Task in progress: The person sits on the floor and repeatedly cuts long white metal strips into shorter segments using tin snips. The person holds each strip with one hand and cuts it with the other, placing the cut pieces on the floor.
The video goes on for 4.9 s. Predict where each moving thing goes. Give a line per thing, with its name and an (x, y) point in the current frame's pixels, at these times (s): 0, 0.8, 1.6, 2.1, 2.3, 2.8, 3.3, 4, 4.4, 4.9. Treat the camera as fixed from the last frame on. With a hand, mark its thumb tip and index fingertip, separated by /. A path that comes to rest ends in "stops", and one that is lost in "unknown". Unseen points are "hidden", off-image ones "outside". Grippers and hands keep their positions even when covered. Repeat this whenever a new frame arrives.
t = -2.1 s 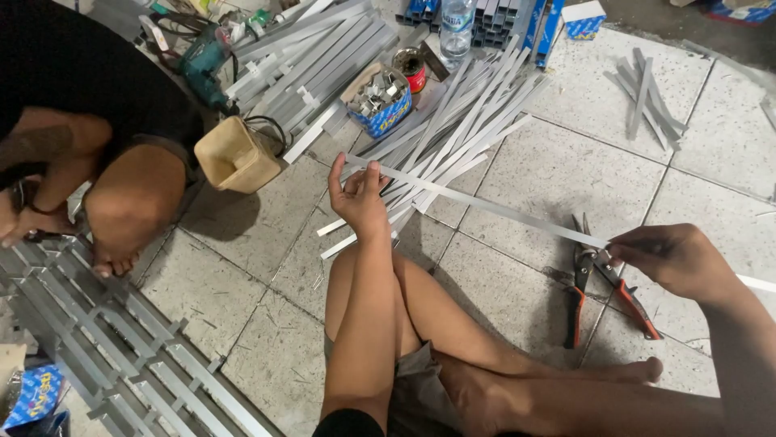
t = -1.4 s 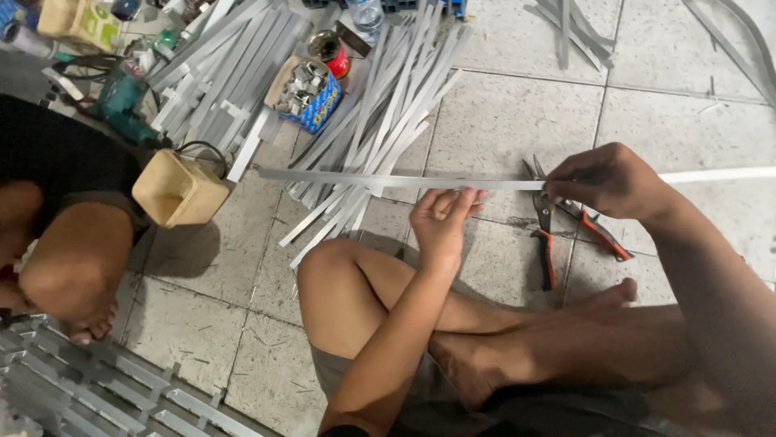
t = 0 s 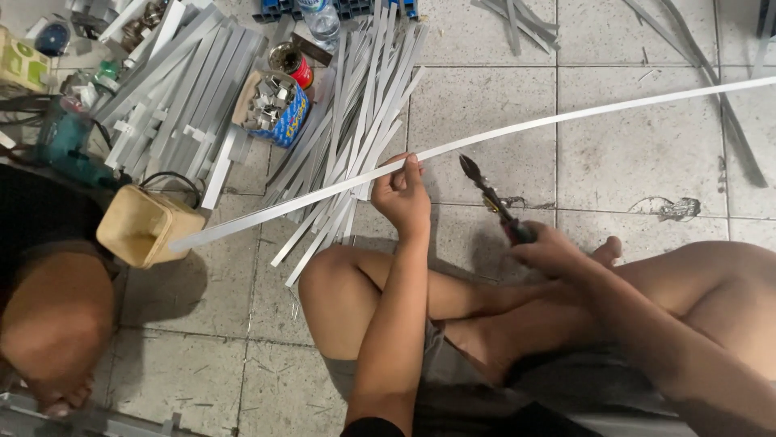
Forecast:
tin snips with orange and black handles: (500, 209) (467, 206) (465, 208) (463, 203) (477, 192) (524, 208) stops
long white metal strip: (475, 138) (484, 130) (483, 135) (483, 136) (616, 104) (616, 104) (616, 104) (520, 180) (594, 110) outside
short white metal strip: (303, 200) (310, 193) (310, 190) (310, 188) (299, 162) (351, 113) (345, 103) (347, 160) (346, 168) (359, 137)
left hand: (411, 160)/(408, 157) (404, 160)/(401, 156) (403, 160)/(399, 157) (402, 162)/(398, 158) (401, 168)/(396, 164) (340, 189)/(342, 181) (332, 164)/(335, 162) (438, 177)/(434, 181) (364, 180)/(367, 186) (407, 164)/(402, 168)
right hand: (506, 259)/(510, 236) (473, 253)/(464, 248) (462, 252)/(458, 243) (464, 251)/(472, 245) (478, 242)/(486, 231) (544, 232)/(538, 176) (572, 135)/(576, 130) (497, 183)/(496, 175) (539, 133)/(547, 127) (560, 178)/(573, 183)

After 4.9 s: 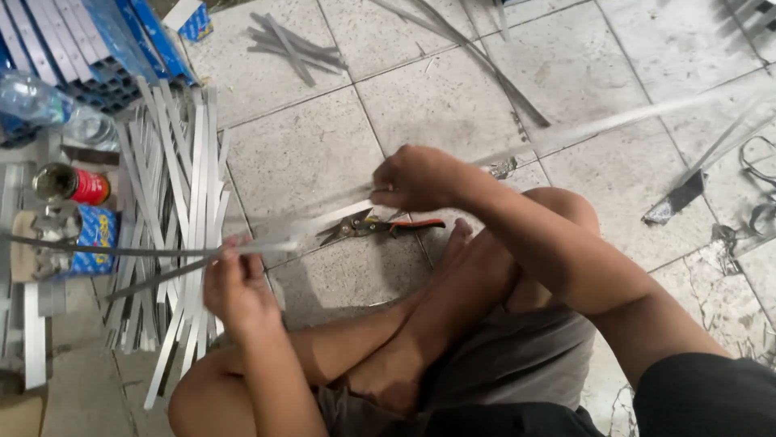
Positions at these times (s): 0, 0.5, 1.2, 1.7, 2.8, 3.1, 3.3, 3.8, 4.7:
long white metal strip: (479, 165) (327, 226) (279, 251) (264, 279) (287, 272) (289, 268) (297, 255) (316, 229) (275, 257)
short white metal strip: (152, 251) (209, 276) (204, 265) (228, 260) (252, 254) (252, 253) (245, 254) (256, 247) (263, 246)
left hand: (225, 251)/(224, 255) (266, 249)/(263, 259) (254, 251)/(259, 251) (160, 286)/(77, 325) (151, 292)/(93, 310) (155, 288)/(97, 304) (157, 288)/(90, 316) (148, 288)/(100, 307) (150, 296)/(99, 319)
right hand: (371, 203)/(388, 200) (364, 211)/(362, 215) (347, 215)/(341, 211) (376, 213)/(340, 215) (383, 210)/(347, 214) (379, 211)/(344, 215) (370, 213)/(358, 211) (385, 199)/(371, 198) (387, 190)/(382, 190)

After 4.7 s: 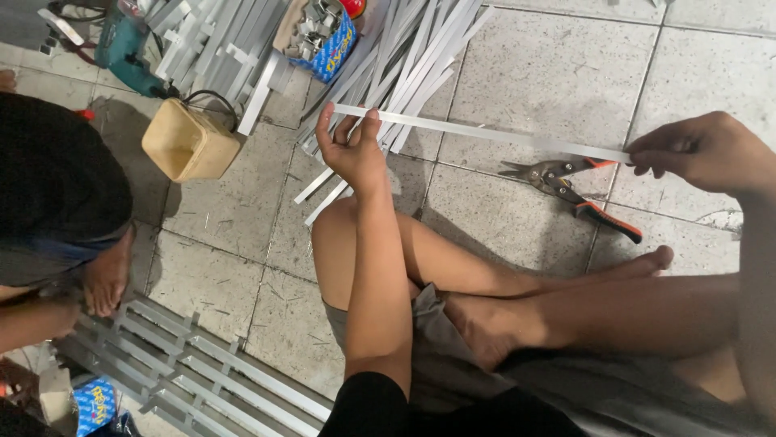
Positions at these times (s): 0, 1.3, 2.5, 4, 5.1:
tin snips with orange and black handles: (563, 187) (563, 187) (563, 187) (519, 179) (546, 172)
long white metal strip: (552, 144) (583, 147) (557, 147) (550, 107) (712, 51)
short white metal strip: (480, 132) (480, 128) (413, 125) (358, 100) (381, 33)
left hand: (373, 112)/(331, 106) (372, 109)/(335, 101) (506, 137)/(499, 140) (467, 101)/(463, 97) (441, 121)/(435, 125)
right hand: (639, 159)/(629, 157) (637, 154)/(629, 150) (580, 158)/(584, 155) (501, 219)/(501, 223) (526, 210)/(563, 194)

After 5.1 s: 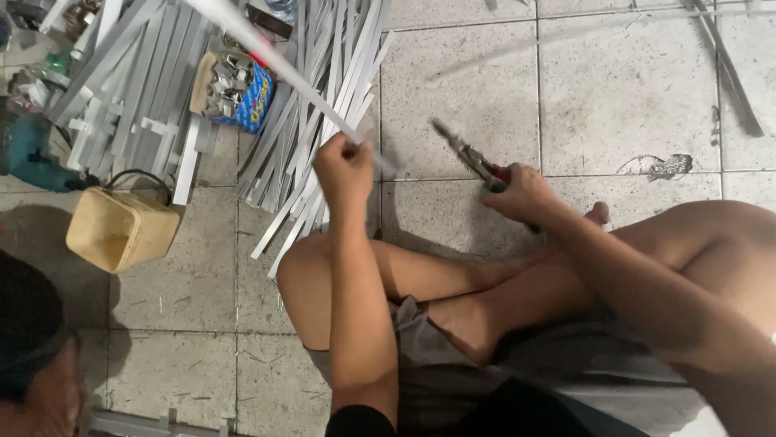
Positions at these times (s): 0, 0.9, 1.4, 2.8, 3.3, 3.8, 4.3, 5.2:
tin snips with orange and black handles: (483, 168) (498, 191) stops
long white metal strip: (582, 34) outside (510, 96) (468, 143) (460, 139) (452, 149) stops
short white metal strip: (293, 79) (324, 71) (351, 144) (342, 141) (357, 130) (381, 146) (388, 146) (392, 146)
left hand: (374, 146)/(369, 151) (319, 142)/(317, 136) (429, 141)/(425, 151) (428, 142)/(428, 149) (374, 135)/(357, 132) (274, 156)/(240, 151) (278, 153)/(234, 150) (278, 152)/(233, 150)
right hand: (475, 207)/(503, 183) (664, 41)/(664, 36) (517, 105)/(505, 99) (504, 146)/(481, 157) (508, 144)/(501, 149) (524, 151)/(530, 158) (536, 149)/(535, 159) (548, 145)/(541, 156)

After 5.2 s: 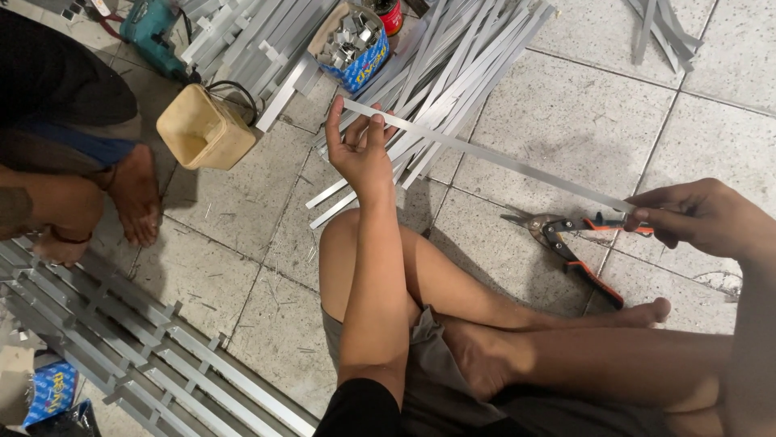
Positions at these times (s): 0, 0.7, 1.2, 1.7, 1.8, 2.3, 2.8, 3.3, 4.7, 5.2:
tin snips with orange and black handles: (563, 242) (563, 242) (563, 242) (563, 242) (563, 242) (563, 242) (563, 242) (572, 222) (529, 211) (576, 215)
long white metal strip: (560, 182) (573, 187) (572, 187) (567, 183) (571, 182) (570, 200) (554, 166) (550, 141) (727, 130) (727, 130)
short white metal strip: (485, 153) (487, 149) (487, 150) (487, 150) (490, 151) (462, 157) (405, 135) (383, 135) (391, 143) (459, 59)
left hand: (379, 116)/(339, 97) (380, 112)/(346, 95) (378, 112)/(344, 96) (379, 114)/(346, 106) (390, 118)/(359, 112) (565, 190)/(560, 187) (512, 155)/(506, 151) (478, 138)/(476, 135) (484, 146)/(480, 147) (414, 130)/(413, 130)
right hand: (640, 215)/(626, 223) (642, 213)/(632, 212) (641, 213)/(631, 211) (644, 208)/(628, 206) (646, 206)/(633, 205) (607, 205)/(597, 204) (566, 292)/(588, 202) (560, 261)/(564, 232) (506, 235)/(511, 233) (579, 248)/(598, 203)

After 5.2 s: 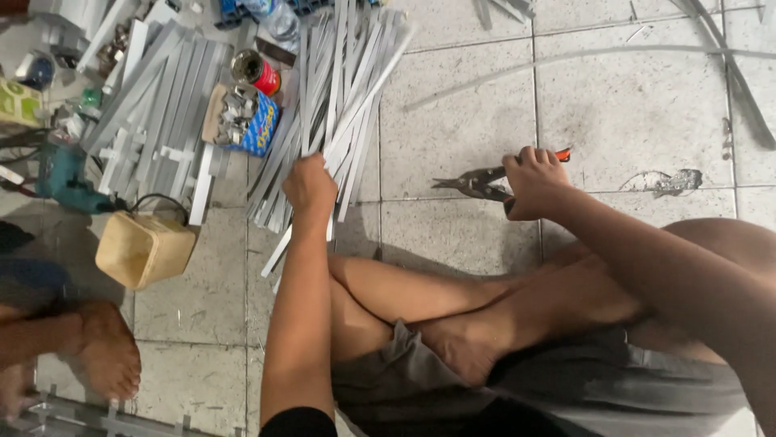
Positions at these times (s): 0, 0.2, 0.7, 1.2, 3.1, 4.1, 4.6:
long white metal strip: (582, 53) (582, 53) (559, 72) (479, 132) (450, 183) (601, 150) (474, 179)
short white metal strip: (332, 97) (334, 94) (285, 112) (322, 176) (354, 185) (498, 85) (381, 169)
left hand: (323, 172)/(323, 172) (322, 171)/(320, 167) (304, 169)/(309, 171) (394, 169)/(393, 180) (306, 183)/(290, 178) (455, 41)/(389, 26) (286, 165)/(255, 163)
right hand: (510, 211)/(509, 165) (516, 190)/(525, 123) (620, 61)/(622, 66) (501, 142)/(500, 135) (470, 179)/(469, 184) (632, 172)/(625, 157) (539, 182)/(506, 181)

